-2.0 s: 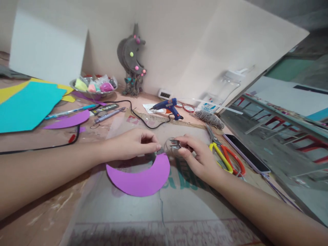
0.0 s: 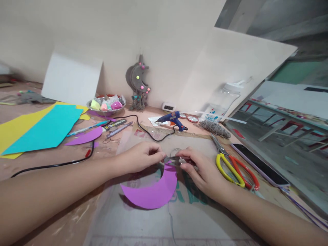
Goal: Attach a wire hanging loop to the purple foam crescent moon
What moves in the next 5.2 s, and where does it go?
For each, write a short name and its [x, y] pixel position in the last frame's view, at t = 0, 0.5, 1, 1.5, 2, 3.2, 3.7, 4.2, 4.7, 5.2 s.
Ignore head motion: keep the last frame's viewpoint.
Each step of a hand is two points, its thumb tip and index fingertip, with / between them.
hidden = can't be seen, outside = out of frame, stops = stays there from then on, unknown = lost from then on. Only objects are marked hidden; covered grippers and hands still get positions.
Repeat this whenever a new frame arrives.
purple foam crescent moon: [156, 195] [156, 197] [155, 194] [155, 195] [159, 190] [159, 189] [159, 188] [159, 193] [156, 198] [157, 201]
small metal pliers: [178, 161] [178, 163] [176, 162] [176, 163] [189, 163] [189, 162] [189, 163] [184, 160] [178, 162] [176, 164]
right hand: [183, 163]/[177, 157] [179, 165]/[176, 161] [177, 166]/[175, 163] [177, 166]/[176, 163] [179, 164]/[180, 163] [175, 161]/[180, 170] [175, 161]/[179, 169] [176, 163]/[176, 163] [179, 165]/[175, 159] [178, 166]/[175, 161]

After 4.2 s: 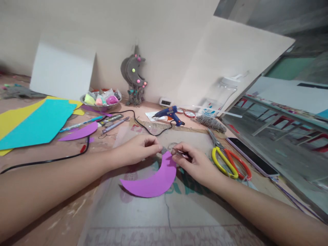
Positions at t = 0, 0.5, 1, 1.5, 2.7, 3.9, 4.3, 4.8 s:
purple foam crescent moon: [156, 185] [153, 190] [153, 193] [152, 193] [153, 193] [154, 193] [156, 184] [156, 181]
small metal pliers: [180, 153] [174, 156] [173, 157] [171, 158] [172, 157] [171, 159] [186, 155] [186, 158]
left hand: [164, 148]/[157, 154] [162, 150]/[155, 155] [160, 152]/[155, 156] [159, 153]/[155, 157] [160, 151]/[154, 156] [160, 152]/[155, 157] [163, 148]/[158, 155] [164, 152]/[156, 159]
right hand: [173, 156]/[173, 157] [175, 159]/[172, 153] [174, 160]/[172, 154] [174, 163]/[174, 157] [175, 163]/[174, 156] [174, 165]/[173, 156] [175, 158]/[178, 153] [172, 158]/[174, 165]

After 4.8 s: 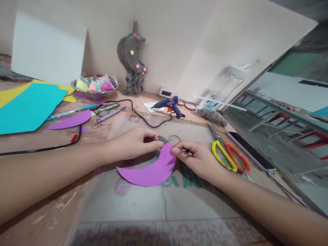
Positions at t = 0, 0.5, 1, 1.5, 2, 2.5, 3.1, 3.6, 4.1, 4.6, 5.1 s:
purple foam crescent moon: [154, 174] [154, 178] [150, 187] [150, 188] [149, 189] [149, 192] [149, 194] [149, 191] [149, 192] [147, 195] [146, 192]
small metal pliers: [186, 151] [186, 152] [185, 161] [175, 148] [173, 151] stops
left hand: [164, 145]/[154, 151] [162, 141]/[156, 148] [159, 145]/[153, 152] [159, 147]/[155, 154] [160, 147]/[154, 155] stops
right hand: [172, 150]/[174, 158] [171, 151]/[174, 160] [171, 158]/[174, 165] [176, 153]/[170, 144] [175, 154]/[170, 147] [174, 154]/[169, 147] [174, 155]/[168, 145] [174, 154]/[170, 147] [174, 155]/[170, 147] stops

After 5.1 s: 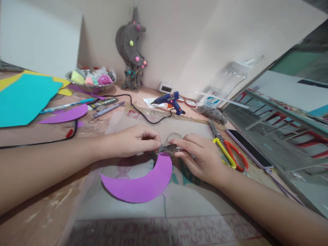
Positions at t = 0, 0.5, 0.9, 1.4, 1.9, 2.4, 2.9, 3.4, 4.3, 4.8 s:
purple foam crescent moon: [146, 189] [146, 189] [146, 190] [147, 188] [146, 189] [148, 186] [157, 182] [170, 189] [169, 181] [162, 179]
small metal pliers: [172, 148] [171, 150] [171, 150] [173, 149] [171, 150] [176, 146] [189, 150] stops
left hand: [160, 146]/[154, 152] [160, 147]/[154, 153] [160, 147]/[154, 152] [160, 145]/[154, 152] [161, 146]/[154, 153] [160, 144]/[154, 150] [166, 142]/[161, 149] [164, 151]/[161, 153] [164, 146]/[158, 149] [165, 140]/[156, 149]
right hand: [175, 153]/[171, 144] [174, 153]/[169, 145] [174, 152]/[169, 146] [174, 154]/[171, 144] [173, 154]/[168, 146] [176, 154]/[174, 146] [173, 150]/[176, 156] stops

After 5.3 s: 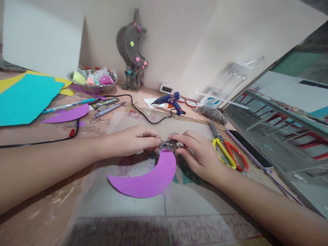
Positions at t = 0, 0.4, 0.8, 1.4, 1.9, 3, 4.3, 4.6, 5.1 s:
purple foam crescent moon: [151, 184] [149, 187] [149, 190] [158, 183] [159, 182] [160, 182] [155, 185] stops
small metal pliers: [175, 144] [172, 148] [172, 148] [186, 150] [187, 150] [187, 147] [175, 146] stops
right hand: [177, 149]/[170, 139] [174, 152]/[168, 144] [174, 152]/[167, 145] [173, 153]/[176, 150] [174, 150]/[176, 156] [173, 147]/[177, 155] [174, 151]/[174, 146] stops

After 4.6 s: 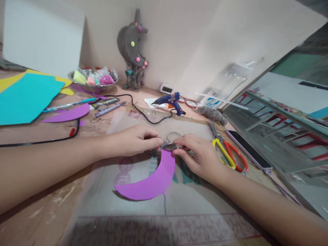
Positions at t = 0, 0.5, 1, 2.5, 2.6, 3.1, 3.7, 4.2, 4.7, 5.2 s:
purple foam crescent moon: [155, 185] [154, 185] [154, 187] [155, 186] [154, 186] [160, 180] [159, 179] [158, 180] [154, 184] [153, 184]
small metal pliers: [175, 146] [174, 146] [173, 147] [174, 147] [173, 147] [186, 145] [187, 149] [187, 149] [186, 165] [183, 162]
right hand: [174, 151]/[173, 147] [173, 151]/[173, 146] [172, 152]/[173, 148] [173, 152]/[173, 148] [173, 152]/[173, 148] [174, 148]/[179, 145] [175, 150]/[174, 155] [174, 150]/[174, 156] [180, 154]/[166, 146] [178, 153]/[168, 145]

